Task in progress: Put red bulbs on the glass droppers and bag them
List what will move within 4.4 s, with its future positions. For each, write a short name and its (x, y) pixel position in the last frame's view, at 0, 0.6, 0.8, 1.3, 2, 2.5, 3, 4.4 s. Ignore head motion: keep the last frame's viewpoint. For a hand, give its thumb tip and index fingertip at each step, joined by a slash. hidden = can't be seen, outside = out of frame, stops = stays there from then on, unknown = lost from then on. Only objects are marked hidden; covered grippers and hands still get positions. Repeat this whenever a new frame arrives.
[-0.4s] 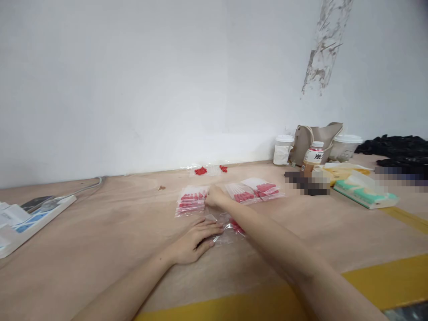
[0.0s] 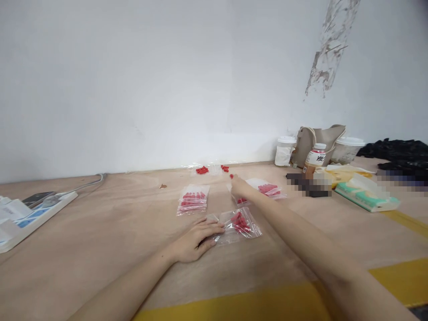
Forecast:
clear zip bag of droppers: (234, 225) (235, 224) (235, 224) (235, 223) (234, 223) (233, 223) (233, 224) (218, 198)
glass dropper with red bulb: hidden (264, 207) (264, 210) (265, 209) (252, 222) (239, 226) hidden hidden
stack of bagged red-bulb droppers: (193, 201) (193, 201) (193, 201) (193, 201) (193, 201) (193, 201) (194, 199) (180, 204)
left hand: (215, 242)/(227, 231) (216, 241)/(230, 234) (216, 240)/(230, 233) (216, 239)/(229, 231) (215, 239)/(227, 224) (215, 239)/(227, 224) (216, 214)/(224, 204) (212, 214)/(217, 207)

